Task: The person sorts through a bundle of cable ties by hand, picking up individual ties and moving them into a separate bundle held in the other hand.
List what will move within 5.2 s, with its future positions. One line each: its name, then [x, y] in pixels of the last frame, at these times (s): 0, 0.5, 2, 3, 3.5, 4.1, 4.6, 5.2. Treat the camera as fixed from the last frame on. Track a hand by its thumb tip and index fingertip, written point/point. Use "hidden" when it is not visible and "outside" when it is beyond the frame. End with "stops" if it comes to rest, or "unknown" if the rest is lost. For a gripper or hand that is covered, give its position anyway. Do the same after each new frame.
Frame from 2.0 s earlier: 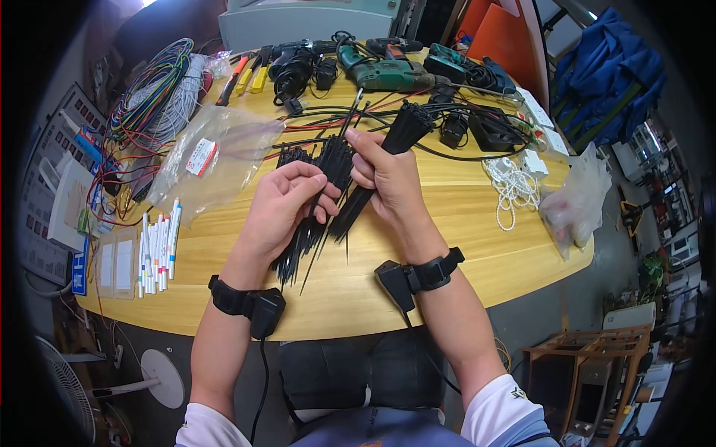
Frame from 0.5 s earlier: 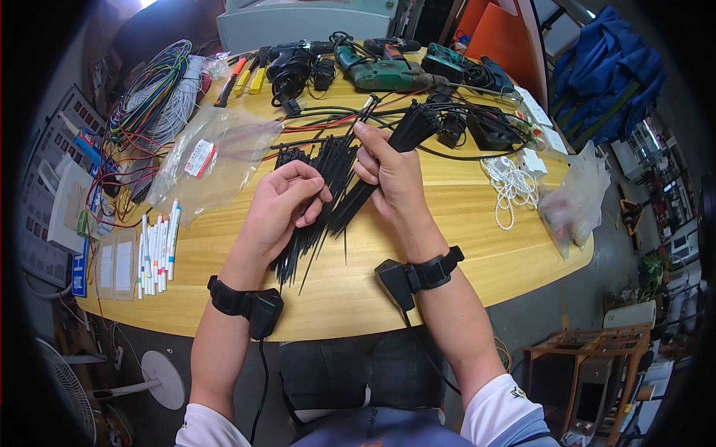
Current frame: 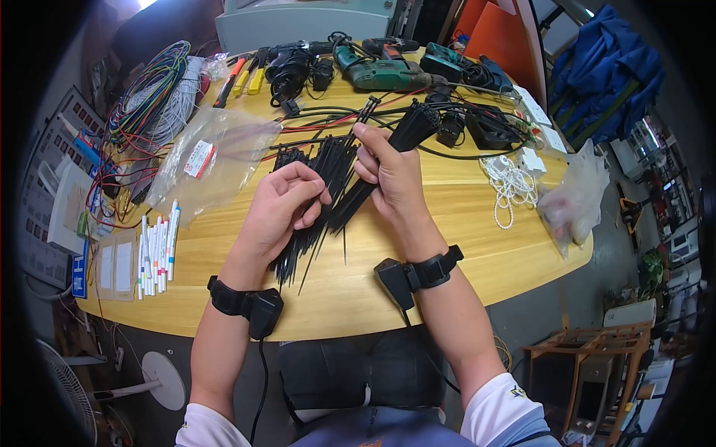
few black cable ties: [343, 148] [345, 147] [356, 172] hidden hidden hidden hidden hidden
few black cable ties: hidden hidden hidden hidden [267, 202] [255, 188] [287, 148] [344, 146]
left hand: [320, 182]/[319, 183] [321, 181]/[319, 181] [337, 194]/[339, 197] [278, 209]/[260, 210] [264, 205]/[252, 209] [248, 201]/[243, 209] [285, 159]/[287, 171] [319, 178]/[323, 179]
right hand: [361, 128]/[361, 134] [360, 128]/[361, 134] [362, 126]/[367, 155] [384, 123]/[389, 147] [387, 123]/[393, 146] [388, 124]/[391, 146] [374, 122]/[369, 137] [361, 126]/[366, 135]

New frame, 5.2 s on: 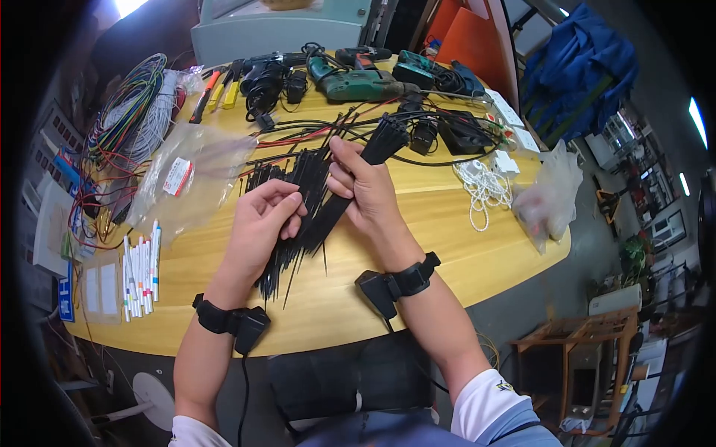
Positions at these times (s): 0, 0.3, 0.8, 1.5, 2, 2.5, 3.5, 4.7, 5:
thick bundle of black cable ties: [356, 175] [347, 179] [346, 181] [353, 179] [354, 178] [356, 176] [351, 177] [342, 186] [349, 182]
few black cable ties: [320, 162] [310, 164] [312, 164] [320, 165] [323, 165] [323, 163] [317, 166] [323, 186] [331, 192]
left hand: [297, 194]/[301, 195] [296, 193]/[301, 195] [297, 194]/[301, 195] [299, 197]/[303, 197] [299, 198]/[305, 198] [300, 197]/[305, 193] [296, 193]/[305, 189] [307, 202]/[315, 203] [313, 207]/[319, 200]
right hand: [336, 141]/[341, 150] [319, 152]/[328, 165] [318, 155]/[324, 163] [330, 146]/[337, 152] [337, 142]/[339, 147] [339, 140]/[339, 144] [330, 148]/[332, 153] [324, 149]/[323, 170] [347, 139]/[342, 172]

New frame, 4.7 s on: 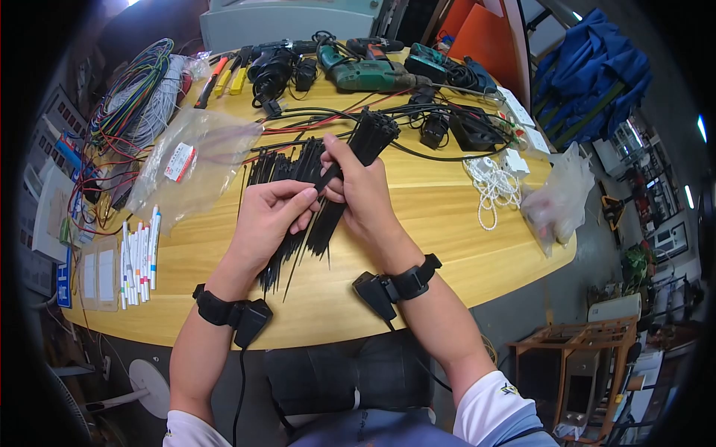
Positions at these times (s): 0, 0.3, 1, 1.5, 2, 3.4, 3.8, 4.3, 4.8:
thick bundle of black cable ties: [349, 177] [357, 172] [366, 176] [362, 179] [343, 190] [366, 171] [366, 171] [351, 176] [348, 179]
few black cable ties: hidden hidden [274, 203] [273, 159] [300, 160] [335, 167] [334, 167] [329, 158] [338, 189]
left hand: [312, 191]/[320, 193] [318, 197]/[325, 190] [289, 199]/[274, 196] [273, 171]/[273, 176] [297, 180]/[302, 186] [310, 193]/[317, 194] [312, 195]/[317, 201] [308, 189]/[315, 194] [320, 200]/[327, 207]
right hand: [332, 137]/[331, 159] [356, 127]/[351, 162] [395, 120]/[385, 147] [374, 119]/[375, 150] [310, 162]/[310, 161] [352, 130]/[353, 134] [352, 130]/[352, 133] [340, 130]/[348, 154] [338, 136]/[347, 167]

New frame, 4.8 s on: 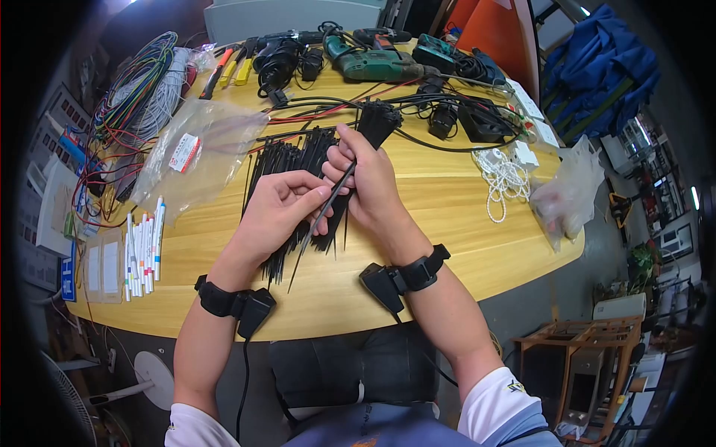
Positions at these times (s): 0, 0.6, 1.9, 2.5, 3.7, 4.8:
thick bundle of black cable ties: [355, 168] [369, 163] [357, 169] [351, 172] [365, 163] [360, 168]
few black cable ties: hidden hidden [318, 155] [310, 159] [359, 154] hidden
left hand: [326, 189]/[333, 195] [297, 193]/[284, 190] [308, 176]/[302, 180] [306, 172]/[305, 178] [299, 182]/[290, 184] [309, 183]/[307, 186]
right hand: [345, 123]/[353, 155] [387, 109]/[382, 139] [337, 126]/[342, 140] [322, 140]/[322, 142] [370, 114]/[356, 139] [339, 124]/[347, 140]

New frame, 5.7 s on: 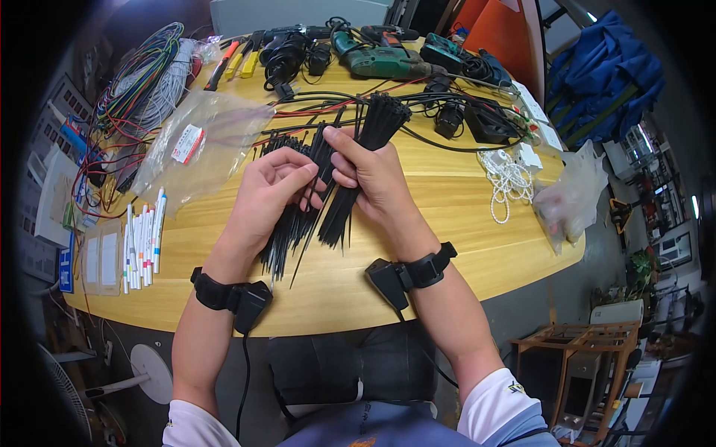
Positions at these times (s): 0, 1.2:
right hand: [331, 132]/[331, 137] [342, 123]/[349, 133]

